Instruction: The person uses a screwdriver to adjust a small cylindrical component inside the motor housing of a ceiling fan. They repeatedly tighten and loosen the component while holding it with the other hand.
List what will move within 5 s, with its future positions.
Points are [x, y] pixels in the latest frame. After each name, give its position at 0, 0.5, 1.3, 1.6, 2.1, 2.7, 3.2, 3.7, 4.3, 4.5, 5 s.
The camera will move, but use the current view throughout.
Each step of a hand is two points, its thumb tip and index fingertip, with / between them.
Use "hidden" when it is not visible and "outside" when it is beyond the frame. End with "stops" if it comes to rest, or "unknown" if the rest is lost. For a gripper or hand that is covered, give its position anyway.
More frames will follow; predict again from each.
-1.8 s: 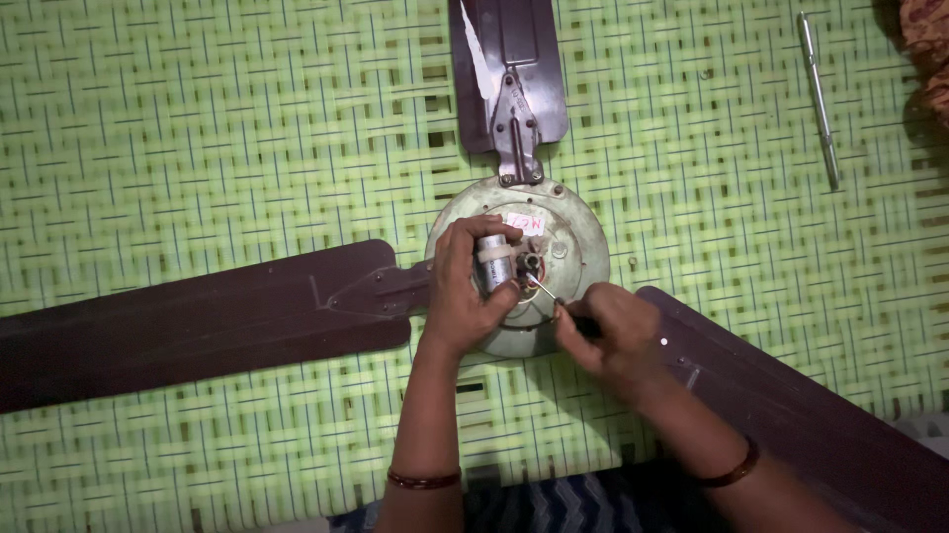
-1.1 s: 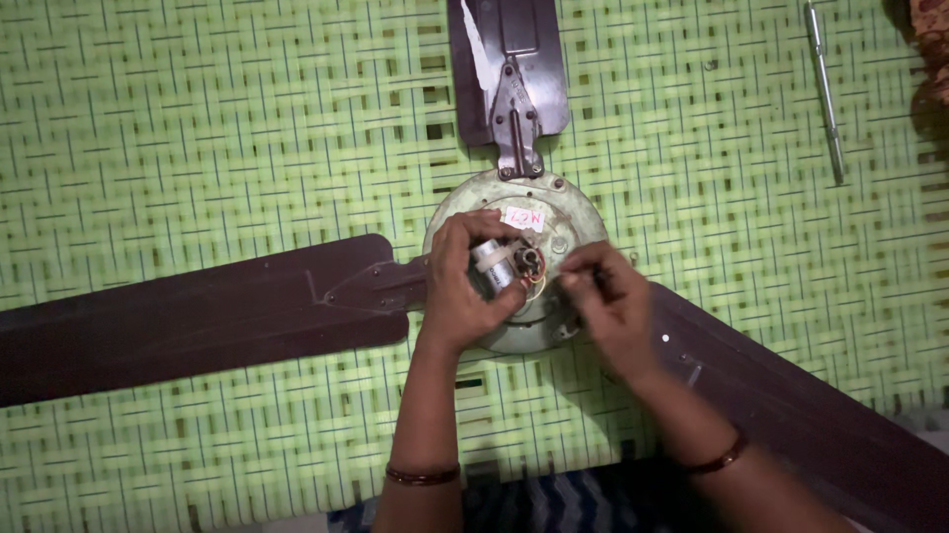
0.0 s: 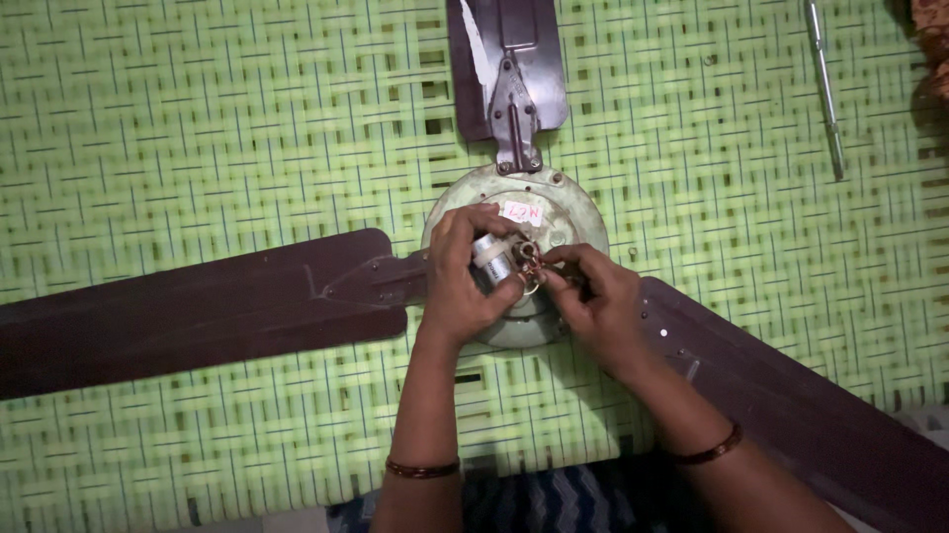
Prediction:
black-handled screwdriver: [572, 280] [561, 302] [560, 301] [566, 291] [581, 276] [580, 292] [565, 303] [569, 301] [576, 284] [576, 282] [592, 258]
left hand: [516, 274]/[497, 232] [517, 278]/[498, 232] [518, 280]/[500, 235] [516, 281]/[500, 237] [521, 279]/[500, 235] [521, 283]/[500, 237] [518, 286]/[501, 238] [517, 284]/[498, 237] [518, 287]/[503, 237] [517, 287]/[502, 237] [510, 304]/[499, 245]
right hand: [546, 271]/[550, 259] [540, 279]/[547, 264] [535, 276]/[544, 263] [545, 272]/[553, 256] [553, 258]/[555, 250] [540, 283]/[557, 274] [542, 277]/[555, 272] [543, 279]/[554, 272] [550, 268]/[562, 258] [549, 270]/[560, 256] [593, 262]/[594, 247]

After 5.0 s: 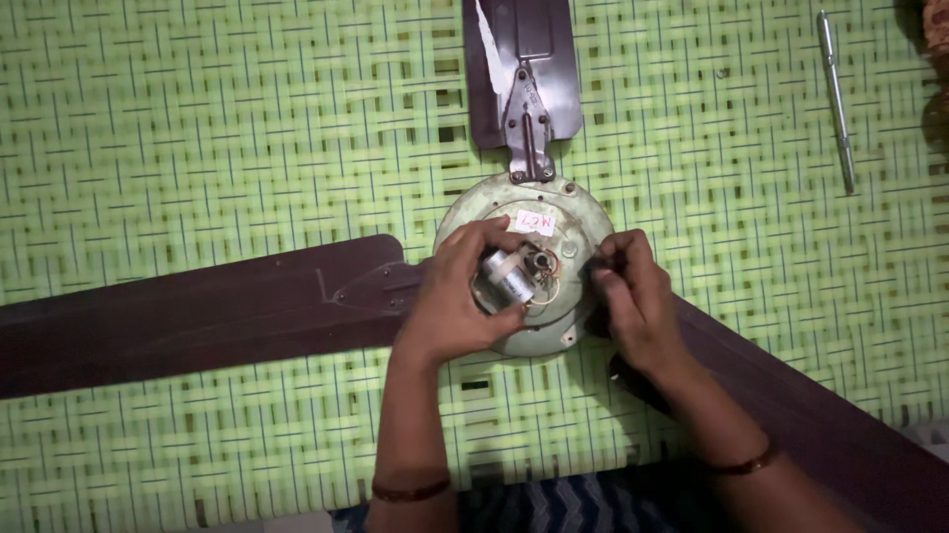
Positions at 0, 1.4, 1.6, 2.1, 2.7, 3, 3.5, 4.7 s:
silver cylindrical capacitor: [509, 277] [532, 287] [534, 288] [530, 288] [535, 288] [538, 288] [550, 285] [565, 266]
black-handled screwdriver: [602, 264] [598, 276] [600, 275] [594, 285] [598, 275] [591, 278] [602, 274] [612, 278]
left hand: [519, 309]/[509, 249] [517, 315]/[504, 269] [517, 314]/[509, 274] [518, 313]/[510, 280] [513, 319]/[513, 277] [517, 319]/[514, 275] [551, 327]/[547, 243] [556, 304]/[536, 253]
right hand: [602, 268]/[604, 253] [600, 287]/[595, 272] [604, 286]/[598, 271] [593, 293]/[587, 280] [583, 285]/[579, 248] [562, 303]/[565, 248] [569, 296]/[585, 243] [572, 300]/[584, 243]

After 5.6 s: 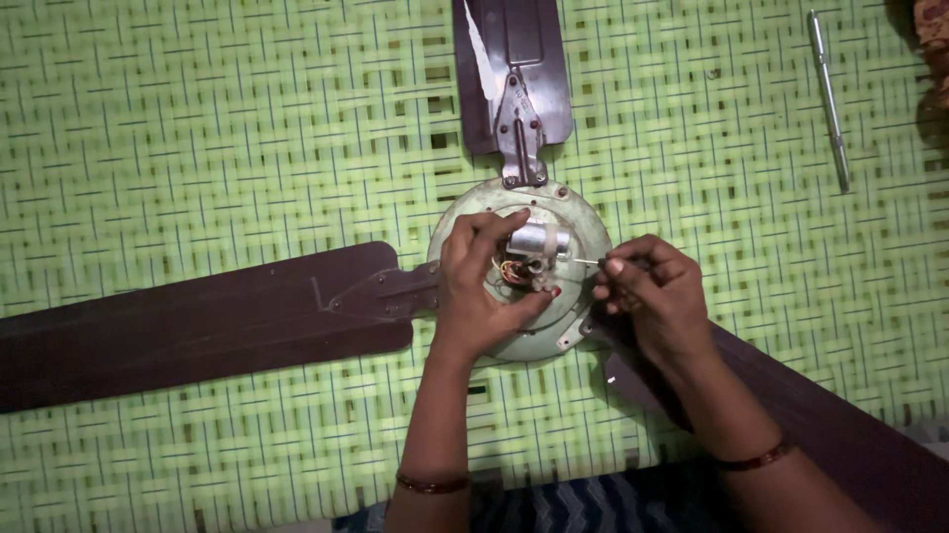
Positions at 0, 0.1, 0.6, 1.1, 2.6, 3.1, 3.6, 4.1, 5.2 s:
black-handled screwdriver: [605, 264] [598, 267] [601, 265] [595, 264] [599, 300] [600, 297] [591, 305] [600, 282] [608, 260]
left hand: [549, 296]/[523, 215] [551, 294]/[522, 218] [554, 294]/[521, 222] [553, 293]/[520, 223] [542, 300]/[512, 201] [543, 298]/[523, 206] [538, 289]/[544, 233] [548, 280]/[531, 239] [538, 273]/[530, 227]
right hand: [615, 264]/[614, 257] [608, 264]/[608, 261] [608, 266]/[608, 259] [601, 268]/[598, 257] [609, 305]/[579, 275] [612, 296]/[575, 256] [606, 304]/[571, 248] [606, 290]/[592, 263] [615, 263]/[598, 263]

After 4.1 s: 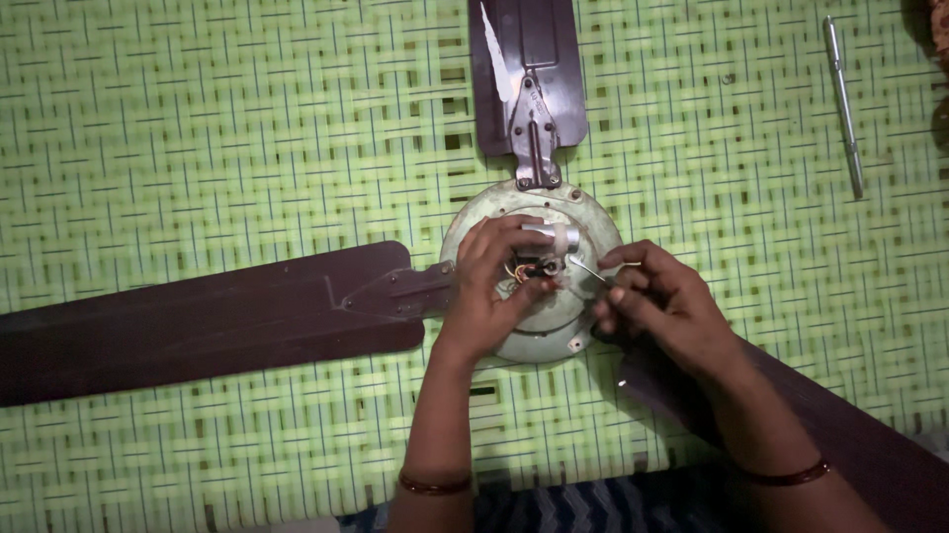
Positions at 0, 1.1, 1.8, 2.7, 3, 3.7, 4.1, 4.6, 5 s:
silver cylindrical capacitor: [550, 238] [550, 238] [549, 235] [542, 236] [544, 237] [552, 244] [563, 257] stops
black-handled screwdriver: [609, 286] [618, 263] [608, 270] [607, 277] [605, 277] [594, 300] [602, 305] [600, 301] [596, 299]
left hand: [558, 283]/[542, 241] [549, 275]/[541, 229] [539, 272]/[543, 255] [520, 243]/[514, 229] [521, 243]/[513, 233] [556, 286]/[539, 256] [552, 281]/[544, 259] [553, 280]/[541, 258] [548, 306]/[546, 258]
right hand: [616, 294]/[602, 267] [625, 267]/[608, 266] [614, 284]/[607, 267] [610, 284]/[607, 277] [608, 285]/[605, 276] [592, 311]/[594, 304] [602, 314]/[606, 310] [601, 310]/[604, 301] [598, 312]/[595, 289]

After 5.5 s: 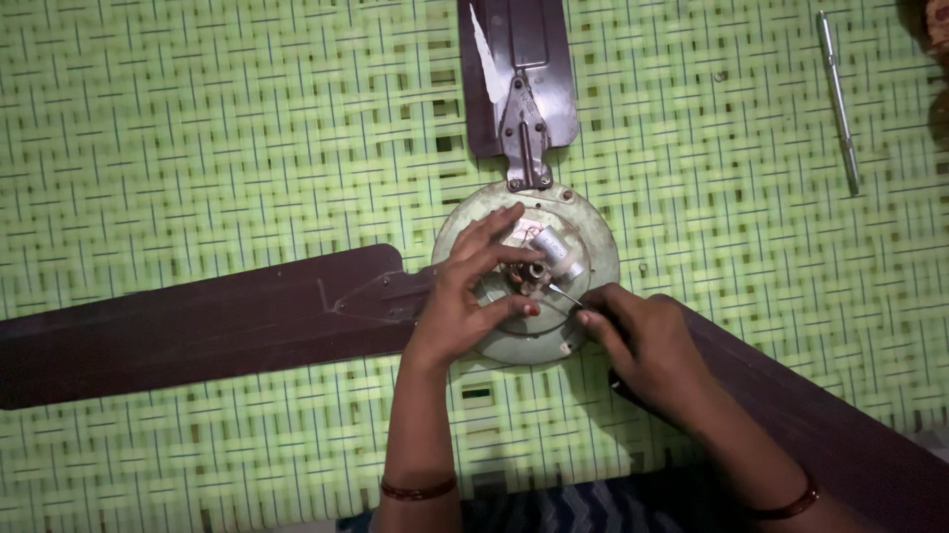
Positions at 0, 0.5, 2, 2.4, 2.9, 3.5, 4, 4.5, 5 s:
silver cylindrical capacitor: [556, 253] [559, 252] [566, 253] [564, 252] [564, 249] [565, 251] [548, 238] [537, 241] [519, 248]
black-handled screwdriver: [587, 309] [590, 305] [579, 301] [584, 298] [584, 295] [598, 294] [602, 276] [609, 271] [622, 275]
left hand: [543, 314]/[540, 257] [537, 300]/[543, 256] [539, 296]/[533, 264] [536, 297]/[538, 259] [540, 296]/[538, 255] [543, 299]/[542, 258] [548, 310]/[511, 206] [549, 307]/[529, 230] [547, 304]/[521, 210]
right hand: [585, 322]/[590, 314] [584, 312]/[589, 299] [576, 303]/[561, 314] [588, 296]/[571, 309] [581, 302]/[574, 290] [597, 294]/[596, 281] [589, 285]/[578, 249] [611, 278]/[605, 262] [625, 276]/[619, 270]

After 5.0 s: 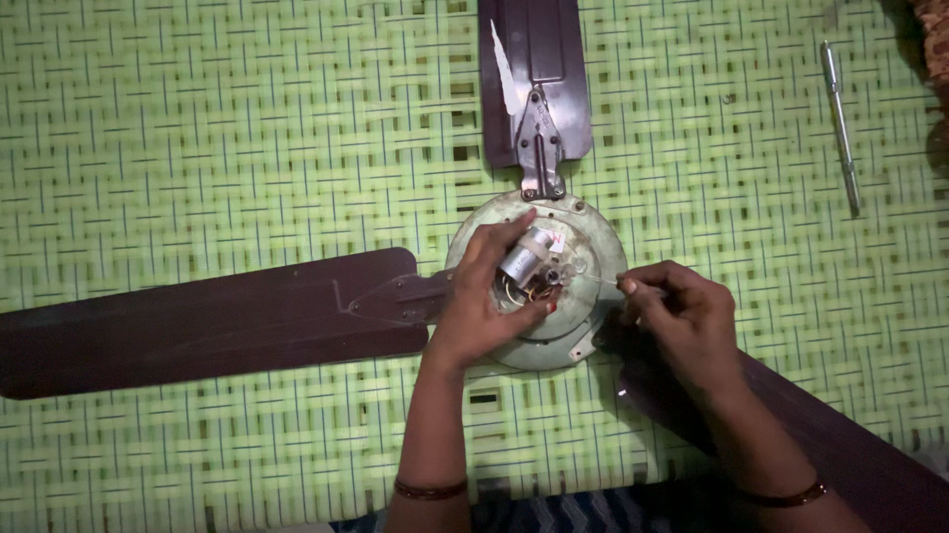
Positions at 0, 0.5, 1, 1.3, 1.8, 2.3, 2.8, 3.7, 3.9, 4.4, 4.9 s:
black-handled screwdriver: [626, 286] [618, 280] [614, 286] [614, 290] [613, 285] [613, 291] [620, 286] [608, 296] [604, 297] stops
left hand: [553, 312]/[529, 220] [555, 310]/[527, 228] [554, 312]/[525, 231] [553, 313]/[527, 229] [553, 313]/[526, 229] [547, 311]/[524, 227] [542, 302]/[545, 230] [557, 300]/[557, 265] stops
right hand: [629, 286]/[622, 281] [628, 283]/[616, 276] [619, 297]/[628, 282] [624, 284]/[622, 308] [617, 292]/[624, 282] [627, 283]/[612, 311] [621, 284]/[608, 289] [602, 309]/[601, 285] [599, 312]/[596, 289] [593, 312]/[591, 292] [590, 313]/[587, 294]

